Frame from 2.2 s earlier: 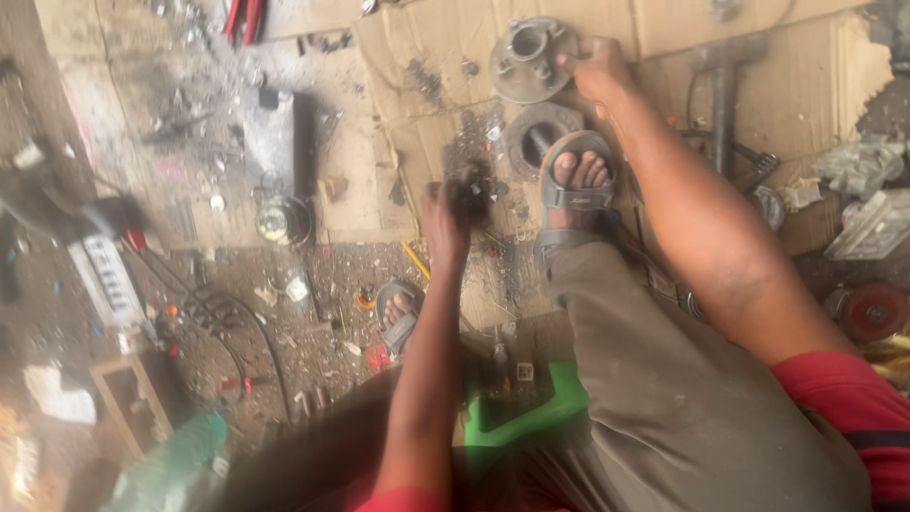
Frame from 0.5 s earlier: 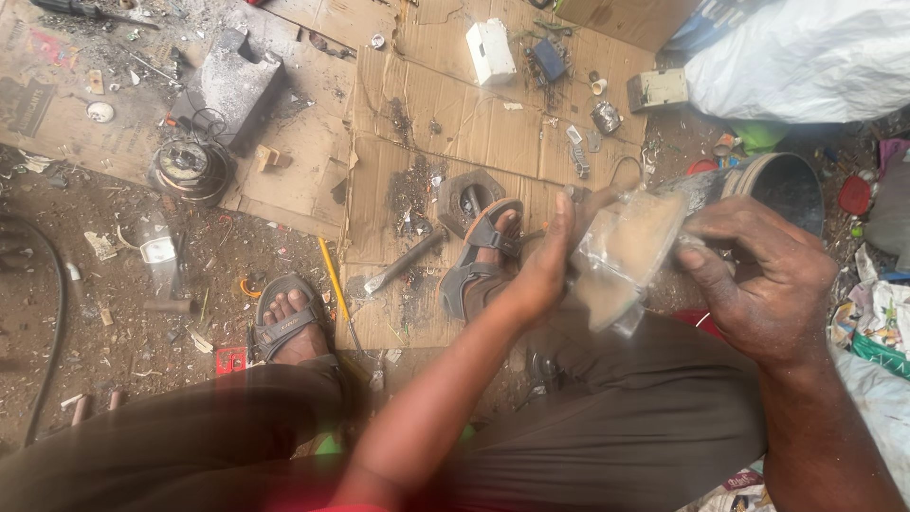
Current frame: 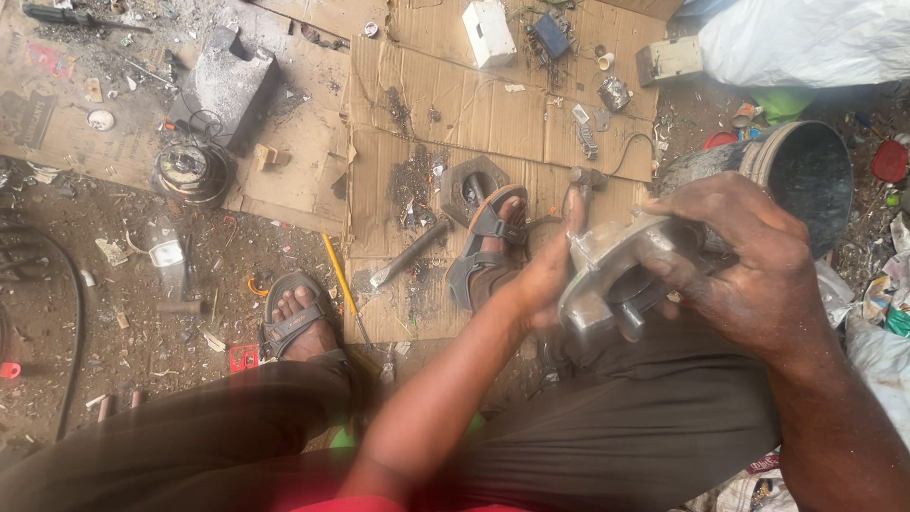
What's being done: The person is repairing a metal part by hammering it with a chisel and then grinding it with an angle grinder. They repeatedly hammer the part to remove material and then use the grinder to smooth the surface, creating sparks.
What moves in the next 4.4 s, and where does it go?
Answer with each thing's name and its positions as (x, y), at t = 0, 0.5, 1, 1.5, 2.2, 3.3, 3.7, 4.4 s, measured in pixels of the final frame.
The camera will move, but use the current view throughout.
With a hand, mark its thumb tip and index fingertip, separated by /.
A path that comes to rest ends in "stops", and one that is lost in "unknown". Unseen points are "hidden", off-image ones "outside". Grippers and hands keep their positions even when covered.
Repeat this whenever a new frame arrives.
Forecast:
round metal hub with studs: (626, 277) (609, 251) (620, 225) (615, 234) (593, 233) (572, 244) (564, 208) (501, 170)
left hand: (566, 193)/(674, 226) (531, 168)/(621, 185) (523, 199)/(594, 150) (510, 226)/(598, 146) (486, 232)/(572, 148) (466, 190)/(571, 173) (470, 153)/(483, 99) (524, 216)/(463, 134)
right hand: (641, 256)/(653, 208) (642, 227)/(666, 200) (657, 273)/(705, 218) (651, 305)/(707, 238) (635, 312)/(701, 238) (610, 312)/(649, 187) (594, 261)/(613, 152) (491, 197)/(532, 152)

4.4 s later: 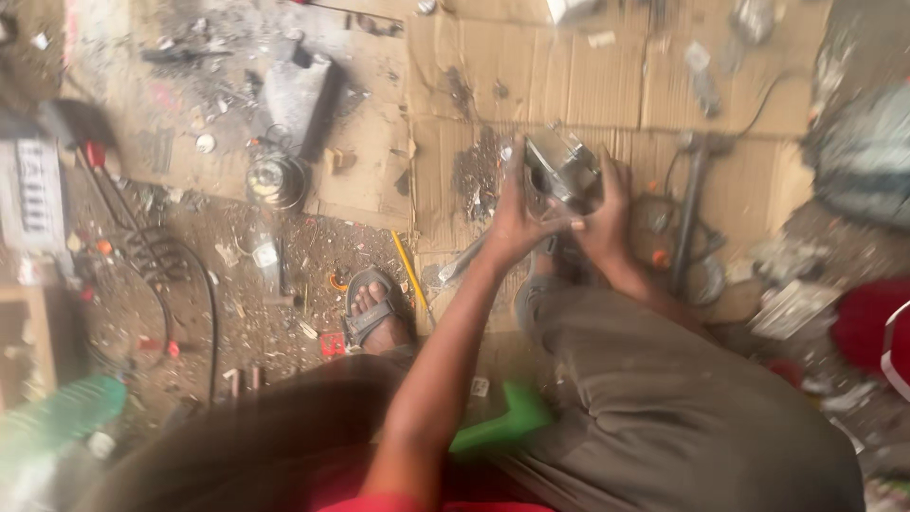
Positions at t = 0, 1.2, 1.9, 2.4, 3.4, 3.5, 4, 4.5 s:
angle grinder with red disc: hidden (776, 388) (776, 388) (776, 388) (753, 411) (749, 412) (784, 257) (733, 232)
metal-handled hammer: (691, 199) (691, 199) (691, 199) (714, 199) (699, 200) stops
left hand: (581, 229)/(513, 135) (581, 216)/(552, 119) (554, 230)/(535, 136) (529, 227)/(508, 163) (573, 262)/(562, 245) (615, 287)/(607, 270) (673, 335)/(680, 271) (638, 314)/(651, 253)
right hand: (551, 199)/(601, 145) (555, 212)/(588, 164) (567, 212)/(591, 160) (674, 302)/(708, 279) (714, 411)/(734, 411) (721, 417)/(729, 404) (764, 271)/(745, 237) (702, 250)/(698, 233)

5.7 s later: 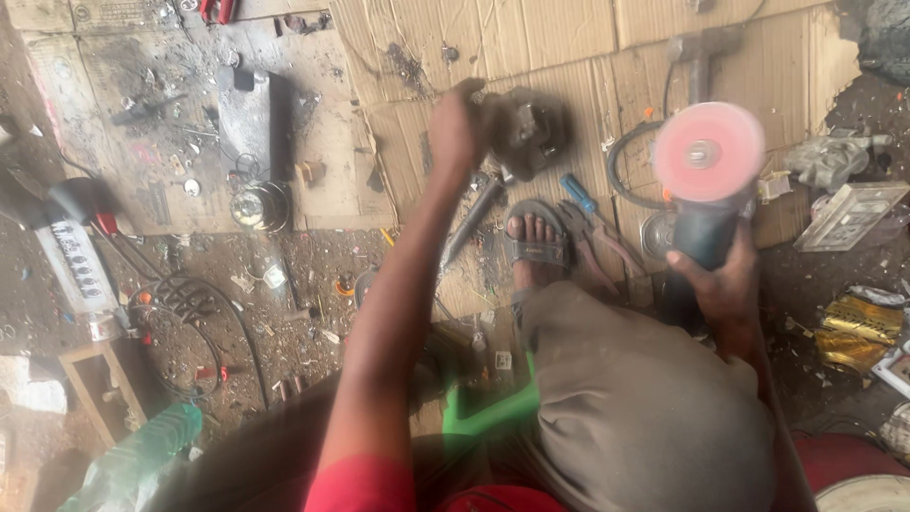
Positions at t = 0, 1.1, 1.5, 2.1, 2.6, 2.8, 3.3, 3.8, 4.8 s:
round metal hub with studs: (518, 128) (540, 127) (536, 131) stops
angle grinder with red disc: (707, 206) (620, 196) (612, 195) (605, 193) (607, 192) (606, 192) stops
left hand: (492, 96)/(481, 85) (521, 80)/(515, 90) (516, 85)/(496, 62) (510, 82)/(485, 61) (511, 84)/(507, 96) stops
right hand: (672, 251)/(709, 200) (604, 241)/(656, 183) (605, 240)/(656, 176) (600, 239)/(652, 172) (608, 242)/(657, 177) (603, 242)/(654, 179) (597, 241)/(649, 179) (595, 240)/(649, 181) (587, 241)/(642, 183)

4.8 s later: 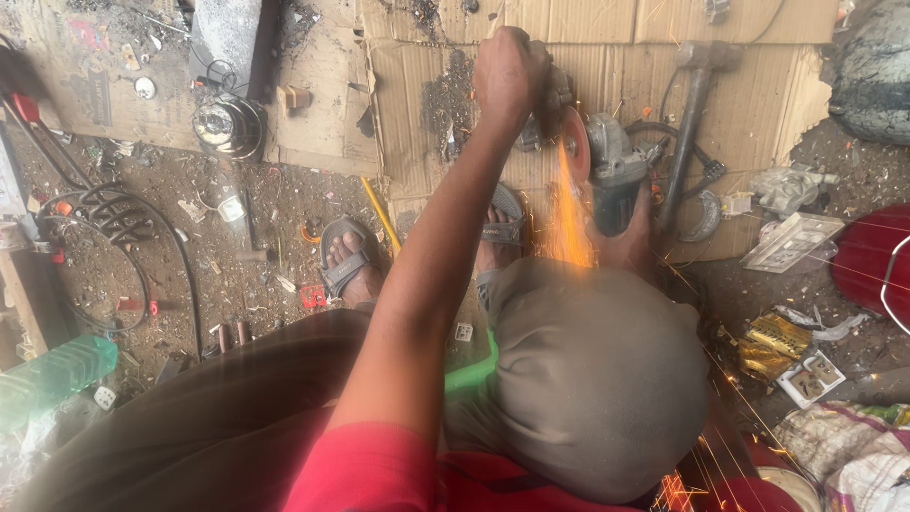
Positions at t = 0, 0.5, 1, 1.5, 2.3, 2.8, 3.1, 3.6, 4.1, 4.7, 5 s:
angle grinder with red disc: (610, 171) (611, 166) (608, 165) (609, 166) (609, 165) (606, 159) (654, 183) (690, 205) (687, 201) (653, 184) (628, 175)
left hand: (532, 45)/(526, 59) (530, 44)/(525, 57) (529, 44)/(524, 59) (529, 43)/(524, 55) (531, 40)/(522, 36) (527, 36)/(517, 29) (532, 46)/(528, 48) (540, 34)/(523, 27) (531, 47)/(531, 40) (532, 43)/(519, 72) (544, 50)/(532, 37)
right hand: (581, 222)/(642, 172) (583, 227)/(645, 179) (601, 254)/(666, 213) (609, 279)/(677, 245) (609, 273)/(678, 241) (606, 247)/(674, 216) (610, 235)/(679, 208) (644, 251)/(716, 224) (644, 249)/(701, 208) (619, 239)/(671, 186) (597, 224)/(643, 182)

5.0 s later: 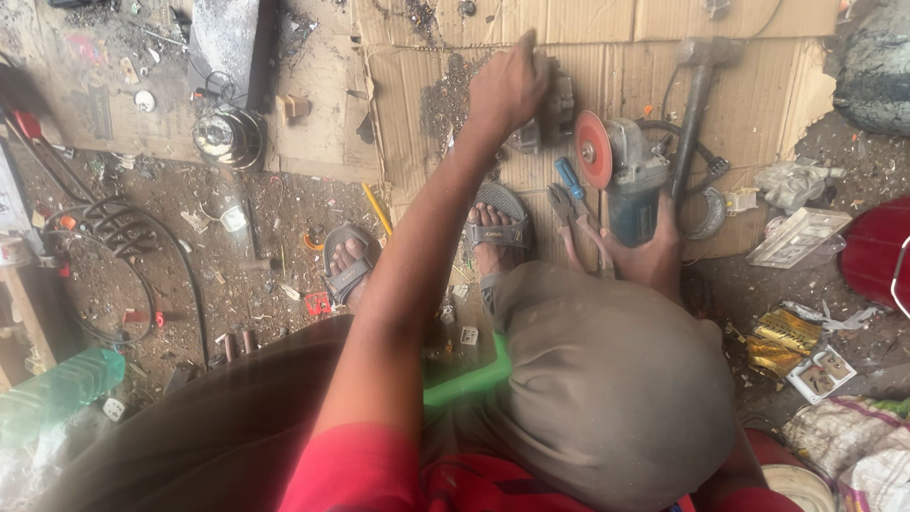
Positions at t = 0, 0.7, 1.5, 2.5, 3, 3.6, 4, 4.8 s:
angle grinder with red disc: (627, 178) (622, 173) (617, 164) (611, 165) (619, 178) (619, 169) stops
left hand: (541, 54)/(528, 40) (538, 49)/(524, 60) (536, 46)/(523, 58) (532, 51)/(522, 64) (542, 50)/(530, 61) (540, 40)/(529, 50) (538, 53)/(530, 56) (531, 44)/(521, 57)
right hand: (597, 227)/(643, 184) (598, 227)/(654, 181) (594, 221)/(651, 176) (588, 216)/(645, 170) stops

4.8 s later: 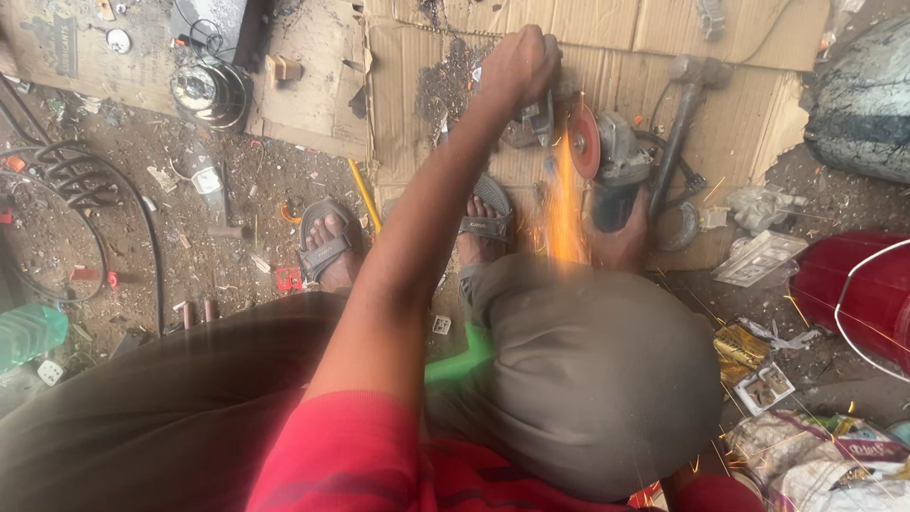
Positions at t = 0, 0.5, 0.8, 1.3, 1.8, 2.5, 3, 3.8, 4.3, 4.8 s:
round metal hub with studs: (536, 105) (536, 105) (537, 107) (537, 103) (538, 107) (538, 106) (553, 95) (559, 99) (561, 108) (558, 109)
angle grinder with red disc: (616, 166) (616, 167) (615, 168) (615, 164) (617, 166) (693, 196) (713, 248) (659, 207) (646, 186) (628, 176)
left hand: (549, 37)/(535, 49) (553, 44)/(542, 49) (553, 39)/(538, 50) (552, 43)/(538, 50) (549, 41)/(535, 55) (542, 37)/(515, 28) (559, 32)/outside (567, 58)/(563, 12) (584, 63)/(581, 33) (578, 59)/(570, 24)
right hand: (581, 212)/(646, 170) (581, 213)/(648, 171) (581, 212)/(648, 170) (582, 211)/(651, 169) (580, 208)/(652, 166) (643, 234)/(719, 217) (654, 279)/(713, 257) (622, 256)/(677, 221) (615, 231)/(657, 193) (598, 222)/(642, 182)

